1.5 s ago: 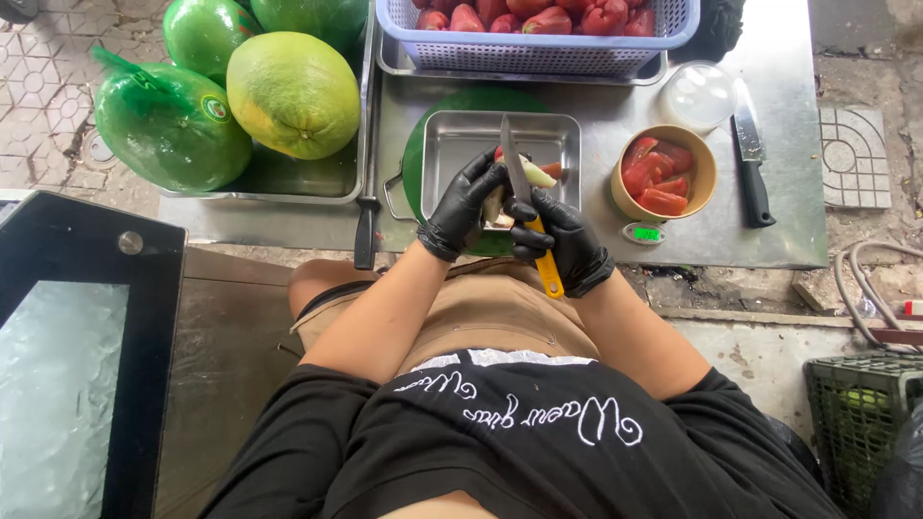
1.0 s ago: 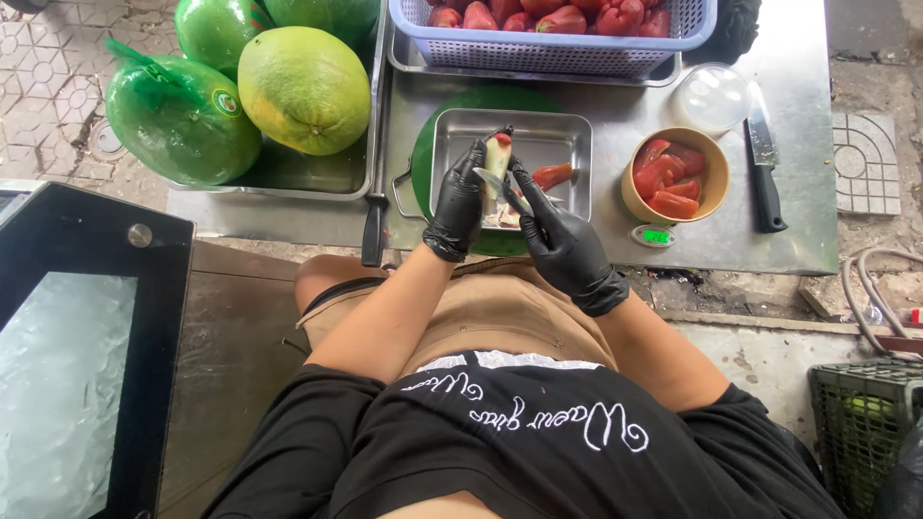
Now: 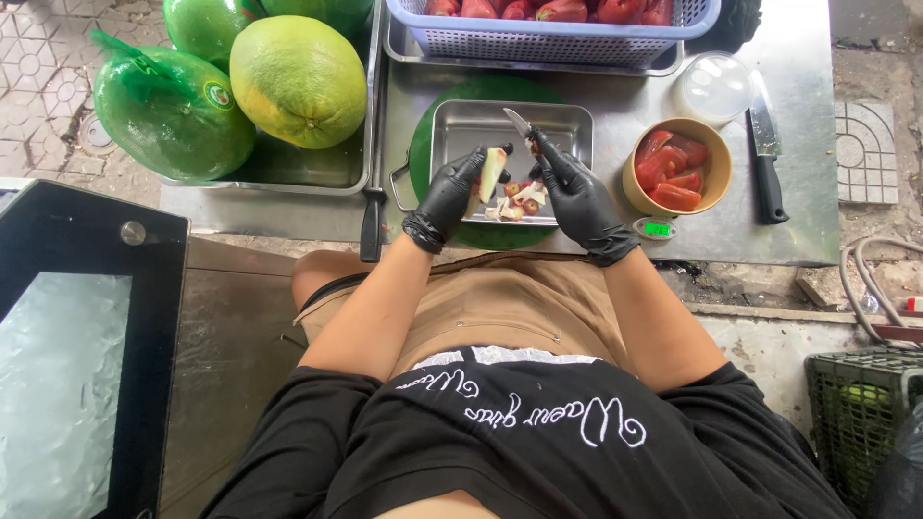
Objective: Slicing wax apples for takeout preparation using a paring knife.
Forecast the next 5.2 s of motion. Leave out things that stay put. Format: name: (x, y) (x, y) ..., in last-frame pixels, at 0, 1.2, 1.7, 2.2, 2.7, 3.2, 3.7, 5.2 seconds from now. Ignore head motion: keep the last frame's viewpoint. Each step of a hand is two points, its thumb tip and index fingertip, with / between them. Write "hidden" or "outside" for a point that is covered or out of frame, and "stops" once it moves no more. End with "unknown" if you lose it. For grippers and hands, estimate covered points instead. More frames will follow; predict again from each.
yellow-handled paring knife: (528, 134) (697, 142) (566, 183) (510, 180) (511, 159) (481, 148) (410, 169) (594, 221)
wax apple wedge: (492, 173) (694, 174) (713, 164) (713, 164) (713, 164) hidden hidden hidden
wax apple wedge: (476, 187) (512, 195) (520, 169) (501, 174) (501, 174) (472, 180) (415, 197) (542, 215)
left hand: (481, 150)/(506, 153) (492, 165)/(512, 171) (500, 157)/(527, 145) (486, 161)/(508, 147) (482, 161)/(501, 152) (464, 155)/(483, 143) (414, 167)/(427, 150) (558, 223)/(562, 170)
right hand: (541, 174)/(537, 135) (692, 166)/(703, 157) (586, 208)/(582, 164) (519, 199)/(525, 152) (518, 180)/(514, 153) (502, 168)/(492, 149) (437, 184)/(422, 166) (559, 192)/(553, 182)

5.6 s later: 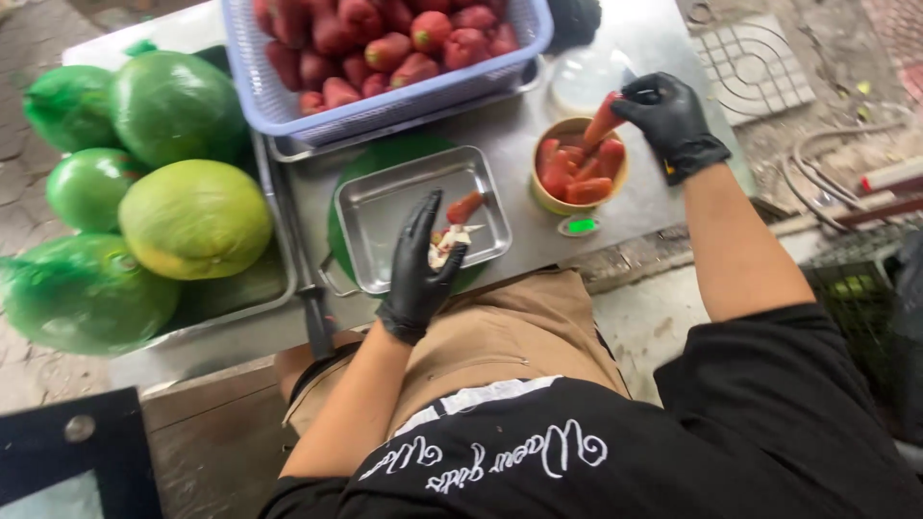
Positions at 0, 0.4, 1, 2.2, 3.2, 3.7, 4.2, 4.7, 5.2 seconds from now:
yellow-handled paring knife: (652, 123) (623, 120) (584, 117) (499, 266) (436, 265) (424, 268) (416, 243) (413, 201) (463, 223)
wax apple wedge: (603, 120) (591, 143) (582, 155) stops
wax apple wedge: (464, 208) (464, 208) (464, 208) (443, 211) (387, 230) (383, 224) (401, 242) (398, 234) (428, 232)
left hand: (463, 244)/(438, 195) (449, 244)/(431, 201) (441, 249)/(428, 209) (435, 223)/(403, 168) (375, 199)/(388, 180) (373, 189)/(381, 181) (397, 208)/(412, 192) (383, 208)/(395, 193) (454, 242)/(411, 183)
right hand: (614, 105)/(625, 93) (584, 132)/(584, 121) (584, 136)/(602, 129) (468, 228)/(456, 228) (448, 271)/(425, 227) (438, 275)/(411, 242) (431, 255)/(407, 216) (444, 233)/(426, 204) (441, 229)/(439, 198)

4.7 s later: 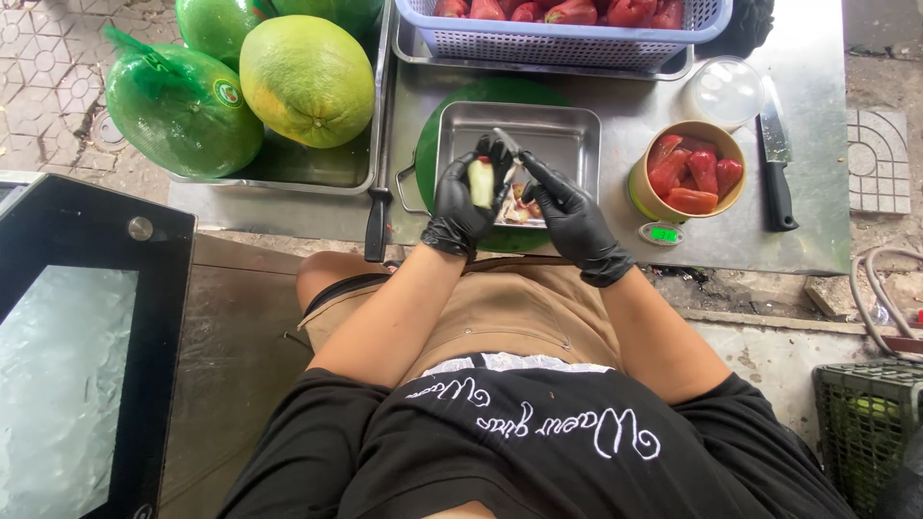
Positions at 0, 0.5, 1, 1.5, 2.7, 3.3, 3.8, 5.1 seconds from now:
yellow-handled paring knife: (516, 153) (550, 194) (757, 136) (736, 130) (631, 256) (636, 255) (633, 200) (568, 194)
wax apple wedge: (482, 182) (524, 186) (713, 127) (701, 149) stops
red wax apple: hidden hidden hidden hidden hidden outside (564, 78) (496, 162)
left hand: (472, 153)/(491, 141) (550, 204)/(527, 132) (536, 190)/(510, 136) (533, 185)/(514, 137) (583, 3)/outside outside (575, 97)/(576, 67) (514, 194)/(488, 132)
right hand: (532, 195)/(528, 161) (528, 191)/(535, 161) (720, 134)/(735, 126) (727, 154)/(735, 150) (640, 262)/(619, 269) (652, 263)/(622, 282) (630, 213)/(626, 168) (566, 206)/(570, 171)

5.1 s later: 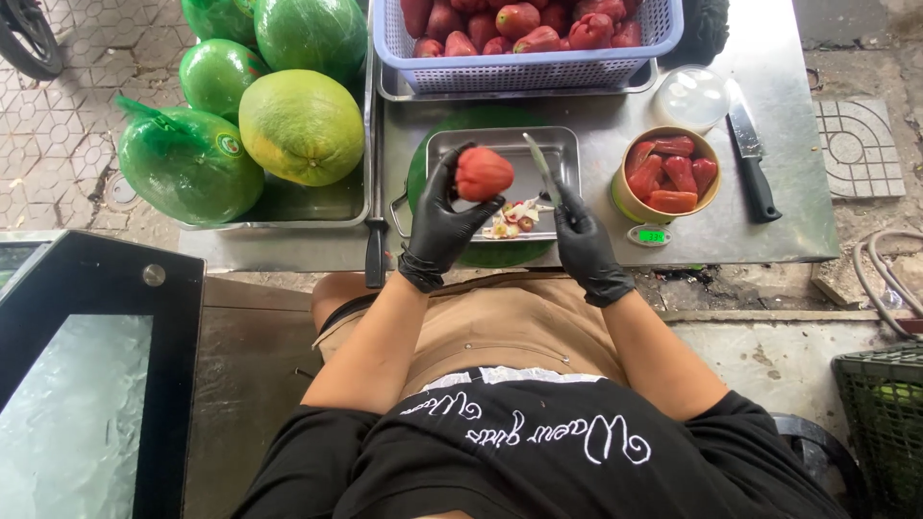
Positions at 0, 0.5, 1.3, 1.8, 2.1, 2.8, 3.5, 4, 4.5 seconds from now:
yellow-handled paring knife: (555, 199) (528, 242) (534, 252) (526, 249) (546, 210) (511, 255) (504, 222) (529, 211) (529, 214)
red wax apple: (483, 173) (490, 184) (506, 198) (509, 203) (460, 189) (459, 184) (488, 196) (489, 201) (481, 200)
left hand: (502, 201)/(474, 146) (499, 207)/(487, 152) (517, 231)/(498, 166) (525, 213)/(515, 172) (432, 165)/(476, 163) (413, 148)/(448, 144) (449, 165)/(495, 162) (461, 175)/(497, 167) (505, 203)/(498, 160)
right hand: (555, 211)/(555, 178) (534, 236)/(510, 202) (522, 226)/(524, 187) (523, 226)/(525, 191) (551, 188)/(543, 209) (511, 253)/(493, 211) (501, 221)/(512, 171) (542, 196)/(524, 206) (542, 199)/(523, 210)

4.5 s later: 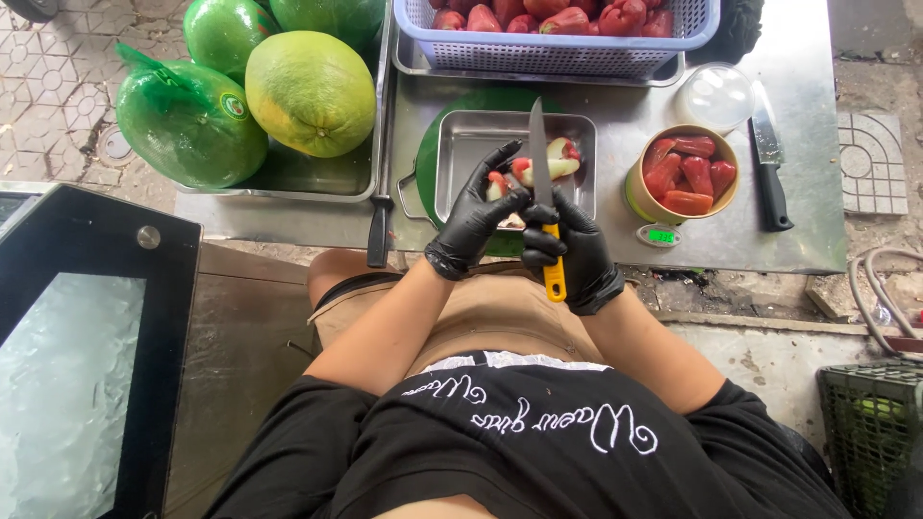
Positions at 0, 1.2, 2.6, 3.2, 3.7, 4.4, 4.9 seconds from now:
yellow-handled paring knife: (547, 206) (511, 204) (728, 152) (620, 176) (511, 184) (563, 164) (713, 177)
red wax apple: (498, 187) (494, 214) (483, 206) (507, 178) (507, 182) (509, 173) (672, 183)
wax apple wedge: (539, 170) (501, 188) (683, 171) (692, 178) (692, 178) (692, 178) hidden
left hand: (523, 192)/(518, 148) (484, 175)/(508, 176) (485, 191)/(502, 179) (464, 151)/(505, 136) (466, 159)/(510, 150) (503, 197)/(509, 145) (529, 227)/(525, 156)
right hand: (560, 191)/(541, 201) (520, 220)/(524, 168) (696, 167)/(704, 163) (603, 189)/(617, 151) (525, 209)/(529, 157) (553, 193)/(571, 145) (677, 184)/(691, 168)

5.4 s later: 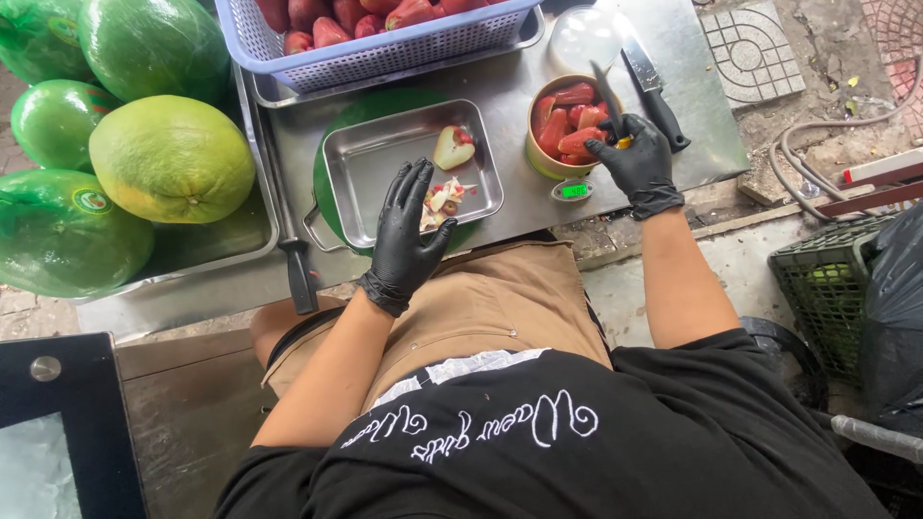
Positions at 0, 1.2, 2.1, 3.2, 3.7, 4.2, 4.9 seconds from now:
yellow-handled paring knife: (616, 118) (602, 108) (590, 86) (455, 253) (431, 229) (443, 213) (434, 218)
wax apple half: (454, 146) (454, 146) (454, 146) (385, 171) (400, 182) (397, 200) (391, 196)
wax apple wedge: hidden hidden hidden hidden hidden (436, 171) (415, 176)
left hand: (446, 223)/(429, 165) (440, 219)/(427, 174) (420, 194)/(408, 160) (341, 146)/(383, 134) (354, 157)/(398, 156) (383, 175)/(405, 167) (416, 189)/(415, 158)
right hand: (589, 141)/(603, 125) (580, 136)/(598, 117) (565, 117)/(574, 87) (446, 249)/(422, 200) (422, 229)/(416, 169) (444, 206)/(427, 197) (444, 199)/(450, 235)

